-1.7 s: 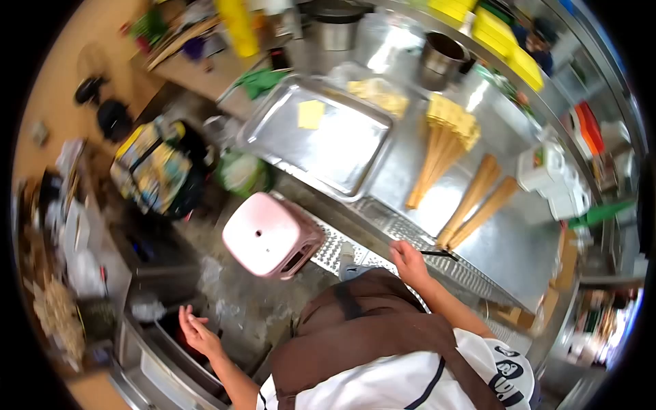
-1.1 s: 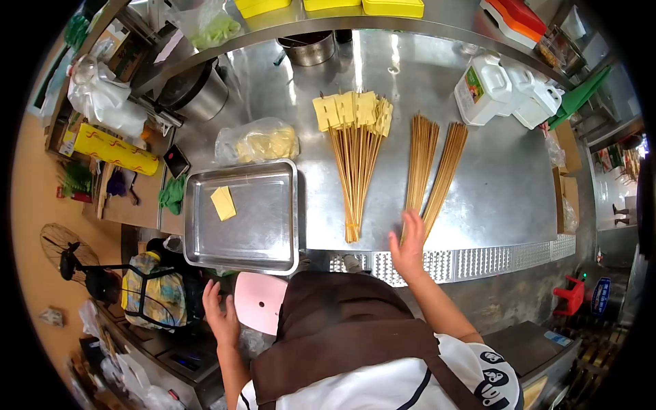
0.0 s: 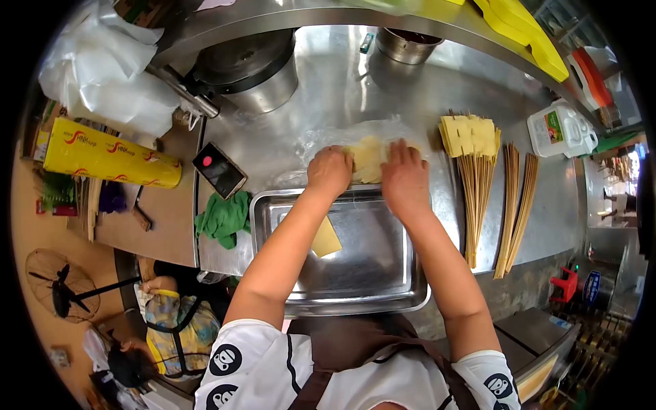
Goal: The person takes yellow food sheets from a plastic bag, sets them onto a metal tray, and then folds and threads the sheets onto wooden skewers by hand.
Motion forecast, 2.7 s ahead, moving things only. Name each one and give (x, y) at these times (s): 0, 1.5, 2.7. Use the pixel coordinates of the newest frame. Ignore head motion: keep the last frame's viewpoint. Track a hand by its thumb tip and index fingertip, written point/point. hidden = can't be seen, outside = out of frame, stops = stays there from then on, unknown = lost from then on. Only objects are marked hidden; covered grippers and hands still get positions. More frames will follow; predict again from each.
rectangular metal tray: (343, 251) (361, 240) (427, 235)
clear plastic bag of yellow sheets: (364, 154) (375, 149) (379, 151)
left hand: (350, 159)/(341, 155) (386, 149)/(381, 139) (349, 140)/(346, 139)
right hand: (386, 173)/(389, 151) (431, 207)/(452, 188) (420, 176)/(434, 159)

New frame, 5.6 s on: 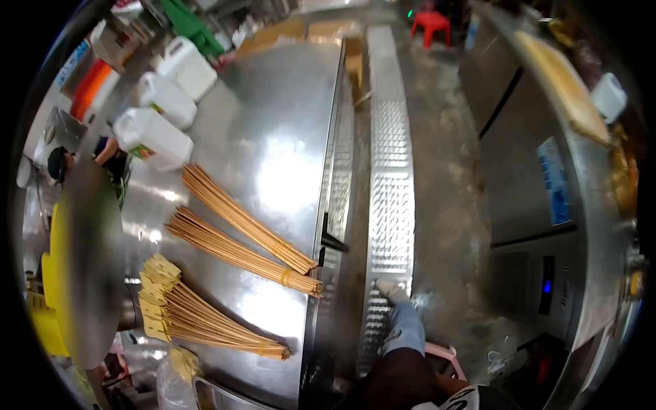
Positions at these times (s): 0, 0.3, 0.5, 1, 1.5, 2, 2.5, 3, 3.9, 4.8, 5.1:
rectangular metal tray: (226, 400) (226, 400) (226, 400) outside outside outside outside outside outside stops
bundle of wooden skewers: (244, 253) (244, 253) (244, 253) (244, 253) (244, 253) (244, 253) (244, 253) (244, 253) (215, 321) outside outside
pink plastic stool: hidden (438, 349) (425, 336) hidden hidden hidden hidden hidden hidden hidden hidden

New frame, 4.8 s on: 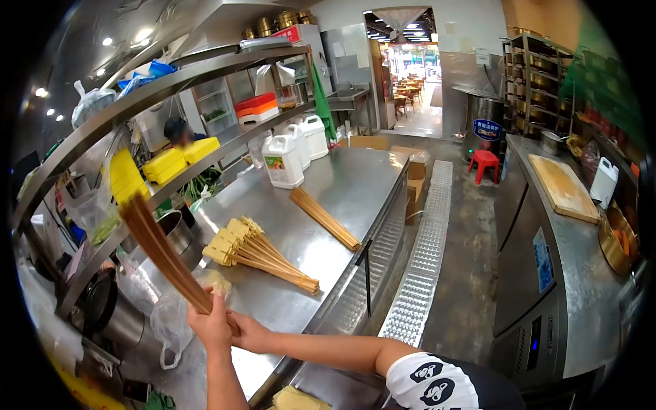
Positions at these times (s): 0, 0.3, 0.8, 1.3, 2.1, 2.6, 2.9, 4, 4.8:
bundle of wooden skewers: (176, 269) (184, 321) (207, 236) (192, 263) (335, 391) (305, 403) (309, 392) (304, 393) (312, 387)
left hand: (219, 292)/(210, 287) (150, 299)/(158, 304) (236, 335)/(259, 331) (244, 369)/(252, 362) (308, 381)/(319, 373) (308, 396)/(326, 389) (306, 388)/(306, 382) (262, 384)/(282, 367) (282, 376)/(283, 363)
right hand: (222, 336)/(213, 313) (257, 327)/(246, 295) (173, 244)/(184, 250) (170, 264)/(177, 259) (303, 339)/(302, 345) outside outside (302, 406)/(286, 375) (301, 392)/(296, 377)

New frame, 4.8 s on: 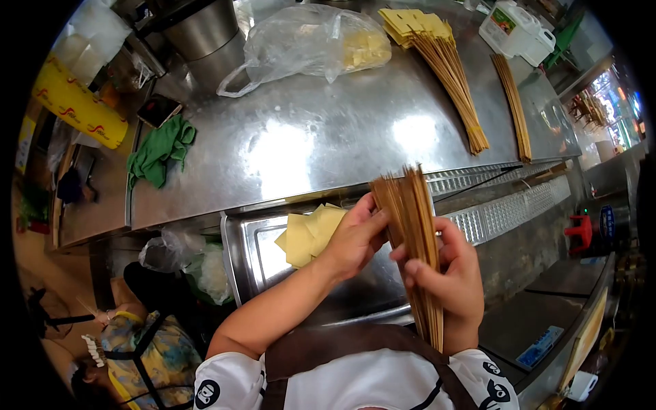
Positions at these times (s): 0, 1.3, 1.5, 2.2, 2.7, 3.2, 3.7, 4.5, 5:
bundle of wooden skewers: (418, 256) (406, 263) (413, 261) (402, 262) (405, 267) (399, 270) stops
yellow food sheet: hidden hidden hidden hidden (294, 233) (326, 214) (330, 208) (353, 232) (350, 224)
left hand: (387, 208)/(394, 190) (409, 217)/(411, 208) (345, 215)/(352, 205) (277, 244)/(284, 228) (281, 236)/(286, 229) (319, 209)/(322, 202) (323, 206)/(323, 195) (344, 228)/(347, 216) (336, 223)/(336, 208)
right hand: (409, 257)/(415, 228) (402, 281)/(385, 261) (404, 267)/(388, 257) (404, 276)/(403, 272) (395, 279)/(396, 272) (386, 285)/(391, 278) stops

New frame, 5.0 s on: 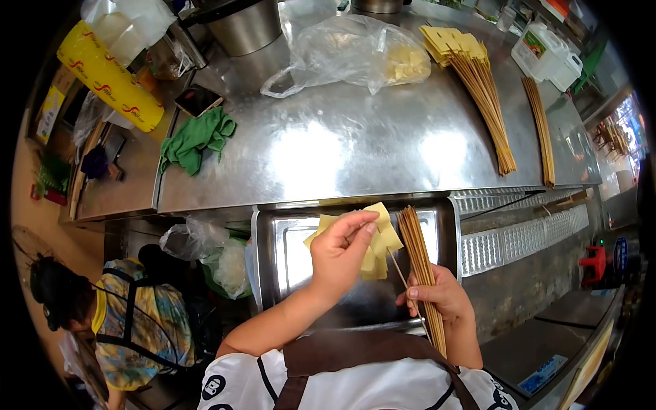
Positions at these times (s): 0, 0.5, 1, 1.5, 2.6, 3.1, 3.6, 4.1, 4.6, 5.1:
yellow food sheet: (383, 230) (385, 232) (395, 251) (397, 260) (401, 254) (401, 253) (404, 252) (403, 251) (403, 257) (408, 258)
yellow food sheet: hidden hidden hidden hidden hidden hidden hidden (354, 230) (370, 204) (390, 209)
left hand: (370, 227)/(372, 213) (379, 237)/(377, 213) (391, 260)/(370, 218) (403, 288)/(397, 256) (325, 238)/(318, 233) (327, 238)/(318, 227) (338, 240)/(331, 234) (357, 241)/(351, 241) (362, 206)/(368, 197) (382, 224)/(388, 212)
right hand: (409, 292)/(414, 285) (410, 291)/(414, 286) (413, 291)/(416, 287) (411, 291)/(408, 277) (431, 279)/(423, 266) (430, 281)/(420, 266) (428, 279)/(423, 265) (427, 278)/(422, 270) (419, 291)/(417, 273) (420, 290)/(419, 272)

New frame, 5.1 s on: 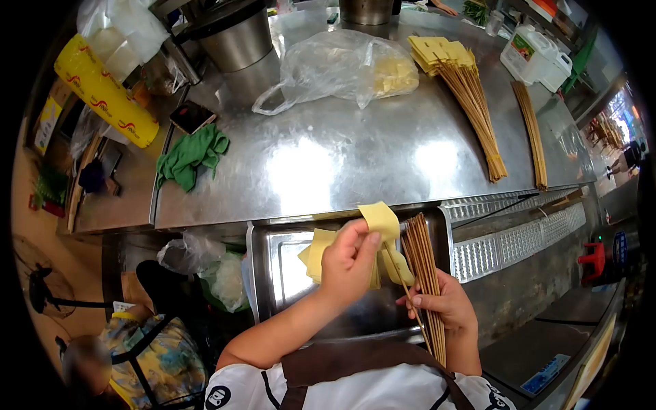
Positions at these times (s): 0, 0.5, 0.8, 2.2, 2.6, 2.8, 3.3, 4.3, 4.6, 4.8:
yellow food sheet: (400, 269) (401, 271) (402, 273) (408, 273) (402, 267) (400, 264) (393, 257) (398, 267) (396, 270) (396, 273)
yellow food sheet: (380, 222) (384, 239) (386, 243) (393, 247) (399, 264) (401, 266) (405, 260) (407, 263) (406, 267) (406, 270)
yellow food sheet: hidden hidden hidden hidden hidden hidden hidden (323, 246) (355, 229) (376, 224)
left hand: (372, 237)/(378, 225) (382, 243)/(384, 221) (382, 245)/(385, 226) (396, 272)/(378, 235) (408, 298)/(411, 276) (410, 297)/(414, 277) (405, 274)/(395, 272) (315, 253)/(309, 248) (351, 238)/(356, 227) (373, 223)/(380, 213)
right hand: (413, 299)/(412, 282) (413, 299)/(413, 283) (413, 298)/(414, 283) (416, 296)/(415, 279) (417, 295)/(417, 279) (415, 294)/(416, 276) (437, 289)/(428, 280) (424, 296)/(430, 281) (418, 303)/(422, 285) (415, 306)/(418, 287)

